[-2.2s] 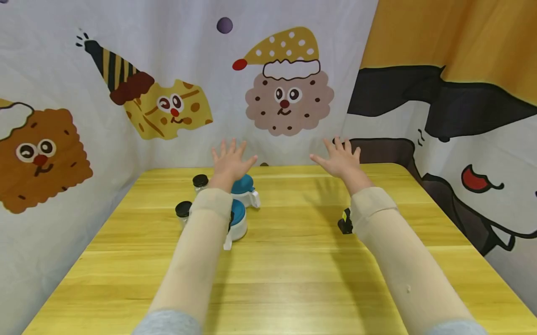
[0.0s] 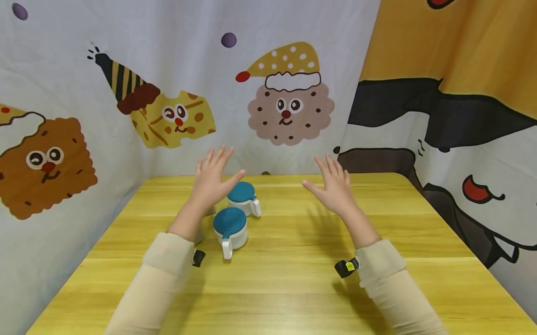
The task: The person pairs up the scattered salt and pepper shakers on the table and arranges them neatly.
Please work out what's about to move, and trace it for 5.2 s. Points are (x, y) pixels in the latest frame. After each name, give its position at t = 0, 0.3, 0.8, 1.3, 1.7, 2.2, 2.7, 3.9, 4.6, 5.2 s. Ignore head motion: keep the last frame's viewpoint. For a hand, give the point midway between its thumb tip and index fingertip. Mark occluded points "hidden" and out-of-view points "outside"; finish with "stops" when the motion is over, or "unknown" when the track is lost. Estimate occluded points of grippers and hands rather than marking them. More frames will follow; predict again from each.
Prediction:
left hand: (241, 160) (236, 161) (227, 163) (215, 169) (207, 176) (195, 184) (184, 191) (179, 206) (180, 211) (188, 214)

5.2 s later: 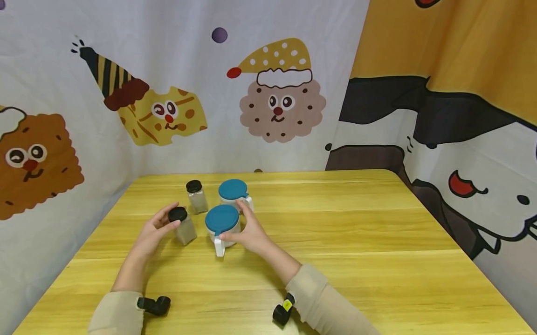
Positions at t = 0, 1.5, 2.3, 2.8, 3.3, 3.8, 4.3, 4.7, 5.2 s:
white seasoning jar with blue lid: (223, 226) (223, 226) (225, 226) (225, 226) (225, 226) (225, 225) (224, 225) (230, 222) (234, 222)

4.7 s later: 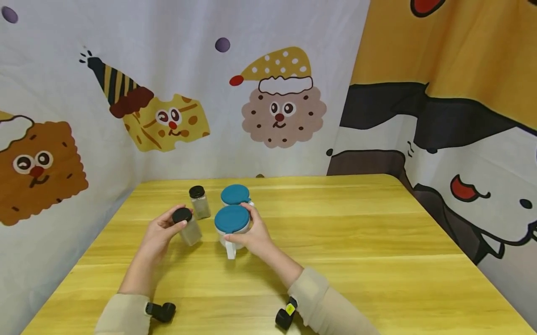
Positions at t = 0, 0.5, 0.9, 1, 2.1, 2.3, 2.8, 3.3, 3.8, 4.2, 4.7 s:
white seasoning jar with blue lid: (232, 226) (237, 226) (241, 224) (242, 224) (259, 220) (263, 220) (275, 217) (288, 214) (301, 213) (305, 213) (315, 213)
left hand: (186, 213) (190, 212) (196, 209) (198, 209) (212, 209) (215, 209) (223, 208) (232, 205) (242, 203) (250, 202) (260, 203)
right hand: (234, 219) (239, 219) (243, 217) (244, 217) (262, 213) (267, 213) (279, 210) (291, 208) (305, 206) (311, 206) (320, 206)

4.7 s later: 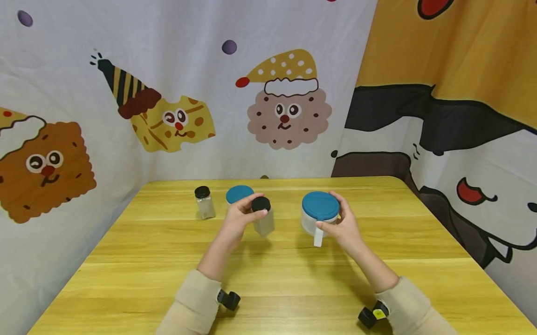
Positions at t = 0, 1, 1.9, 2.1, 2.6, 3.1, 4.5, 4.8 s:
white seasoning jar with blue lid: (320, 214) (342, 212) (361, 216) (361, 216) (362, 219) (363, 220) (367, 225) (367, 226)
left hand: (266, 203) (286, 202) (304, 201) (307, 203) (314, 206) (324, 209) (334, 215) (335, 215)
right hand: (325, 207) (348, 206) (367, 208) (368, 209) (369, 210) (370, 211) (374, 218) (373, 219)

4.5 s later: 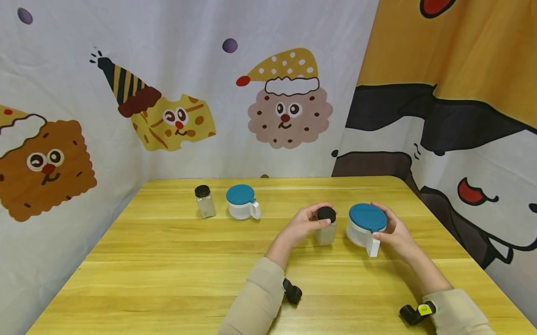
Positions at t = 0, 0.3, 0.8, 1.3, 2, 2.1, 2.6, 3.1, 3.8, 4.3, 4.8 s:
left hand: (334, 215) (335, 215) (335, 217) (336, 218) (337, 219) (337, 219) (337, 218) (336, 217) (333, 214) (328, 211) (319, 210)

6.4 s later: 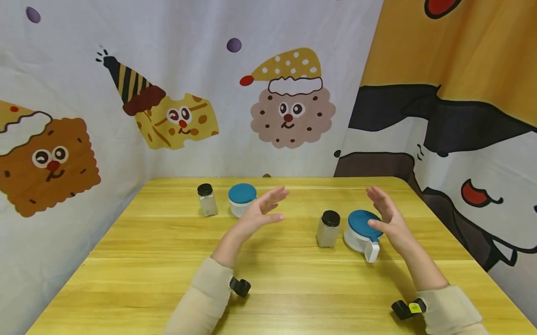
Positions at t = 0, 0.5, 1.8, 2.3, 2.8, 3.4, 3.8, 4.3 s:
left hand: (285, 201) (266, 195) (229, 181) (220, 179) (211, 178) (205, 179) (202, 181) (201, 183)
right hand: (373, 203) (366, 196) (337, 189) (325, 186) (313, 186) (299, 184) (291, 185) (282, 185)

